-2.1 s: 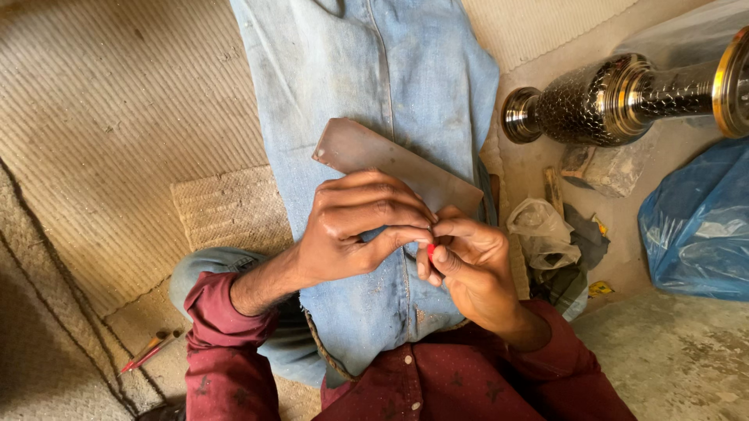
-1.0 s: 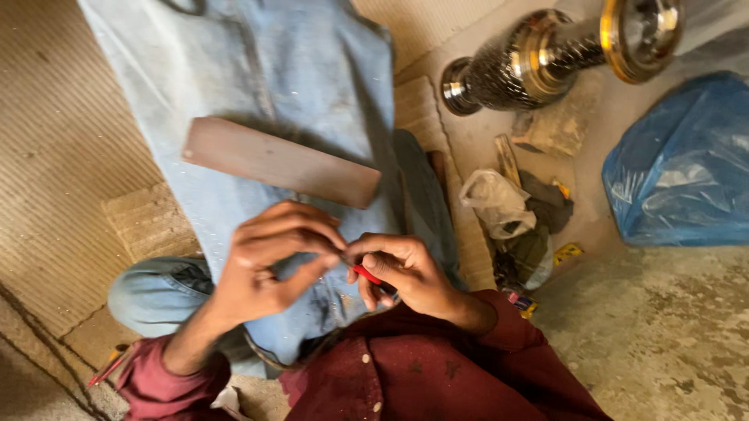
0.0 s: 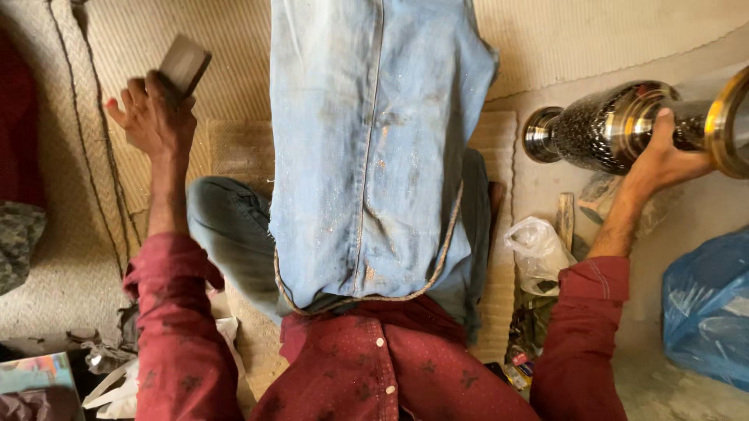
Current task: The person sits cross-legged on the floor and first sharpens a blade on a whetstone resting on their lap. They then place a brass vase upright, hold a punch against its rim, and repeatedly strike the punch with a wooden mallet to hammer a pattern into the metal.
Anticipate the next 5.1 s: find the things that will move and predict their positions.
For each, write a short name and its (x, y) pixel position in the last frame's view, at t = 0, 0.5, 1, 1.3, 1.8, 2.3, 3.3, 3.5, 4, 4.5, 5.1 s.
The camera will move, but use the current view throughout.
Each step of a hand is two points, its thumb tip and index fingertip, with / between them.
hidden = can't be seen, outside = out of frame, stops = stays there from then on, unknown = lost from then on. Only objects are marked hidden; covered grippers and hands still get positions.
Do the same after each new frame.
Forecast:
rectangular whetstone: (176, 77) (185, 102) (176, 117) stops
red-banded metal punch: hidden hidden (477, 275) (399, 292) hidden hidden (541, 153) (519, 176) (520, 185) hidden hidden
patterned brass vase: (632, 126) (639, 103) (448, 185) (382, 204) (385, 216) stops
loop of rope: (369, 298) (369, 298) (369, 298) (299, 285) (293, 284) (287, 286) (386, 95) (382, 82) (395, 73) (396, 73) (383, 95)
denim-covered work support: (372, 152) (372, 152) (372, 152) (372, 152) (372, 152) (372, 152) (372, 152) (372, 152) (372, 152) (372, 152) (301, 189)
left hand: (199, 74)/(151, 36) (212, 88)/(164, 65) (227, 188)/(243, 181) (325, 305)/(319, 265) (353, 303)/(355, 269) (349, 290)/(359, 272) (274, 109)/(283, 65) (261, 126)/(231, 71) (283, 162)/(281, 150) (280, 168)/(285, 141) (271, 203)/(293, 191)
right hand: (692, 64)/outside (575, 89)/(717, 93) (420, 287)/(417, 298) (371, 307)/(362, 304) (426, 278)/(423, 271) (427, 291)/(427, 285) (519, 125)/(522, 108) (501, 143)/(502, 132) (527, 123)/(504, 119) (504, 172)/(496, 172) (476, 194)/(441, 184)

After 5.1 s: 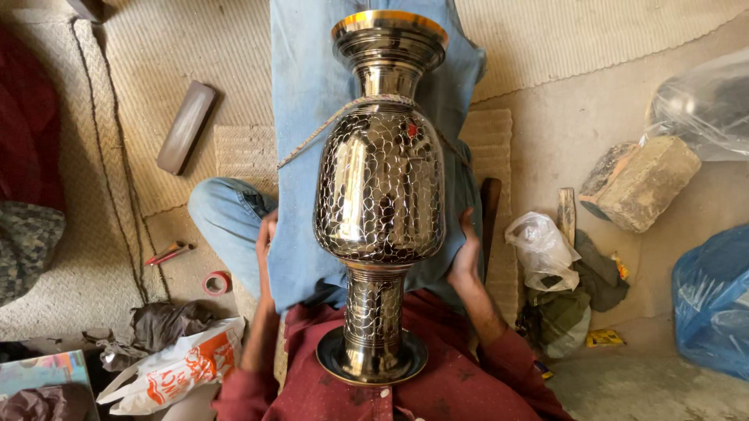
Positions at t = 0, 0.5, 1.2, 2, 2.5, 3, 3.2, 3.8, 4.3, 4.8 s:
red-banded metal punch: hidden hidden hidden hidden (456, 210) (403, 47) (421, 74) (427, 90) stops
patterned brass vase: (380, 193) (380, 193) (362, 209) (355, 219) (341, 225) stops
loop of rope: (380, 99) (380, 99) (379, 118) (430, 123) stops
dark wooden mallet stick: (489, 210) (489, 210) (489, 210) (489, 210) (489, 210) (489, 210) (492, 211) (612, 138) (632, 124) (608, 91)
denim-covered work support: (298, 181) (280, 185) (449, 184) (458, 124) stops
left hand: (274, 204)/(296, 193) (275, 216)/(300, 208) (327, 185)/(325, 133) (400, 177)/(395, 123) (463, 203)/(480, 186) (420, 78)/(412, 5) (418, 95)/(428, 68) (430, 114)/(437, 76) (419, 109)/(440, 71) (428, 111)/(450, 64)
right hand: (472, 191)/(438, 183) (418, 218)/(400, 214) (444, 167)/(460, 133) (486, 188)/(490, 177) (429, 230)/(420, 234) (476, 218)/(494, 185) (465, 240)/(491, 206) (546, 224)/(554, 175) (524, 219)/(553, 161) (530, 200)/(566, 156)

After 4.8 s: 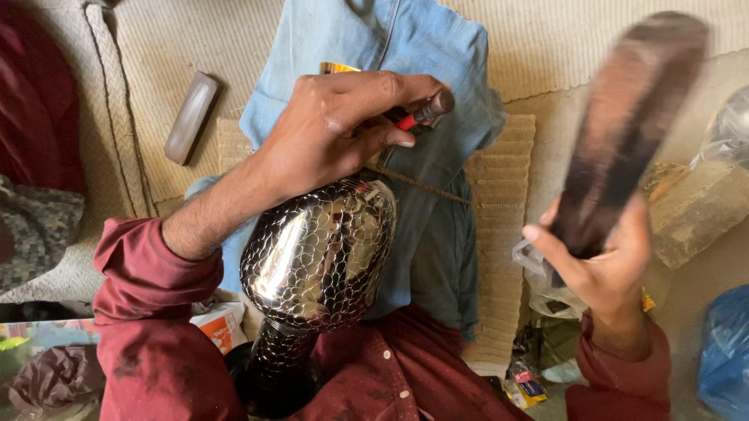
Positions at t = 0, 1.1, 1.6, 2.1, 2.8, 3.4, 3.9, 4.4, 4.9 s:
red-banded metal punch: (415, 118) (440, 136) (419, 120) (404, 109) (427, 120) (442, 131) (439, 149) (436, 164) (409, 115)
dark wooden mallet stick: (620, 146) (539, 158) (573, 131) (520, 99) (563, 115) (560, 131) (570, 156) (525, 184) (578, 138)
left hand: (412, 139)/(434, 94) (408, 142)/(467, 111) (406, 132)/(441, 93) (402, 130)/(413, 80) (406, 132)/(455, 94) (407, 142)/(470, 107) (401, 153)/(475, 131) (410, 169)/(478, 149) (399, 130)/(413, 90)
right hand: (536, 232)/(583, 189) (552, 199)/(592, 160) (549, 187)/(625, 146) (586, 164)/(620, 98) (564, 177)/(612, 136) (527, 195)/(570, 146) (519, 206)/(583, 172) (513, 213)/(573, 199) (533, 194)/(610, 156)

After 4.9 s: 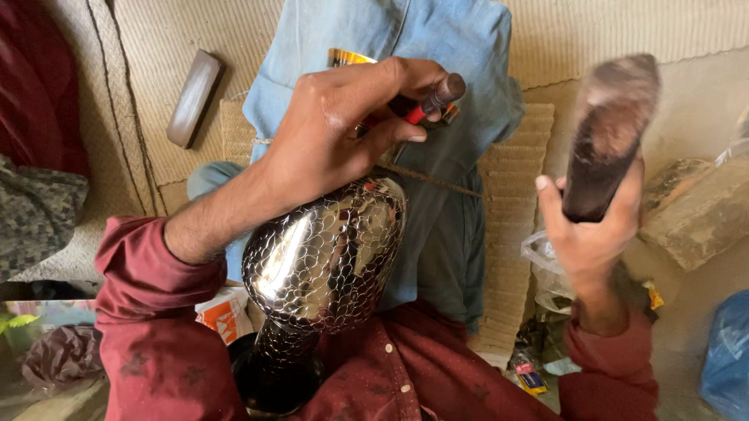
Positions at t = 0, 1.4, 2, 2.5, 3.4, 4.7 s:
red-banded metal punch: (425, 108) (399, 121) (414, 116) (419, 117) (489, 144) (454, 154)
dark wooden mallet stick: (609, 138) (537, 103) (583, 82) (543, 113) (575, 177) (650, 228)
left hand: (412, 123)/(431, 81) (407, 131)/(390, 105) (418, 129)/(407, 102) (422, 133)/(411, 110) (439, 137)/(509, 121) (422, 160)/(497, 145)
right hand: (549, 190)/(636, 153) (611, 168)/(608, 97) (634, 155)/(677, 95) (605, 177)/(653, 107) (504, 211)/(545, 183) (570, 211)/(681, 211)

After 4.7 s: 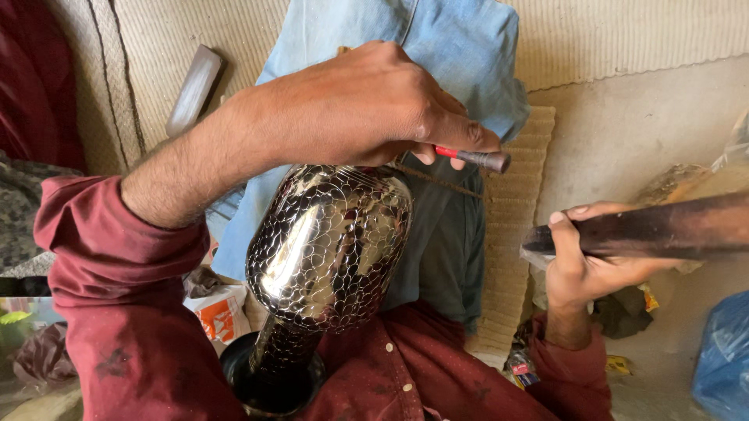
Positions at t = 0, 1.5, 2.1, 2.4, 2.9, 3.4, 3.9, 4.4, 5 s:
red-banded metal punch: (461, 154) (371, 86) (424, 104) (451, 129) (451, 180) (434, 196) (421, 145) (403, 133) (358, 135)
dark wooden mallet stick: (650, 232) (504, 52) (688, 96) (600, 120) (544, 201) (503, 220) (592, 161) (514, 113) (475, 102)
left hand: (429, 159)/(505, 146) (399, 105)/(358, 57) (422, 131)/(425, 72) (423, 145)/(477, 108) (431, 182)/(487, 171) (416, 196)/(473, 193) (400, 166)/(444, 128) (391, 146)/(408, 111) (371, 144)/(337, 113)
right hand: (570, 214)/(681, 215) (615, 108)/(585, 36) (609, 157)/(693, 92) (560, 179)/(606, 126) (486, 221)/(535, 191) (487, 226)/(548, 223) (525, 199)/(603, 169) (531, 163)/(551, 99) (571, 152)/(528, 105)

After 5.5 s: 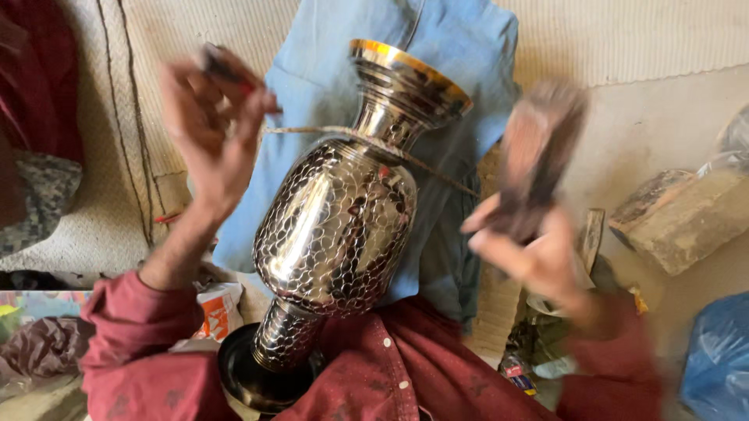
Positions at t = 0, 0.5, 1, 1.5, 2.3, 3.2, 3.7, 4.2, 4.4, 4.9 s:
red-banded metal punch: (234, 76) (250, 129) (259, 123) (255, 152) (413, 126) (419, 130) (453, 165) (432, 136) (423, 131) (413, 124)
patterned brass vase: (336, 222) (336, 222) (336, 222) (322, 243) (322, 255) stops
dark wooden mallet stick: (535, 161) (451, 248) (448, 266) (398, 267) (544, 198) (661, 235) (585, 181) (653, 154) (535, 126) (559, 115)
denim-covered work support: (442, 161) (435, 180) (434, 174) (433, 169) (427, 179) stops
left hand: (257, 90)/(218, 72) (279, 140)/(256, 112) (277, 133)/(260, 102) (268, 169)/(255, 154) (405, 145)/(428, 93) (413, 147)/(435, 103) (405, 155)/(486, 142) (410, 152)/(447, 110) (407, 146)/(434, 103) (403, 151)/(412, 102)
right hand: (470, 239)/(468, 221) (417, 308)/(430, 247) (423, 333)/(419, 265) (405, 326)/(385, 274) (473, 237)/(501, 209) (607, 208)/(643, 203) (543, 216)/(594, 197) (574, 204)/(658, 165) (586, 189)/(639, 129) (556, 180)/(619, 97)

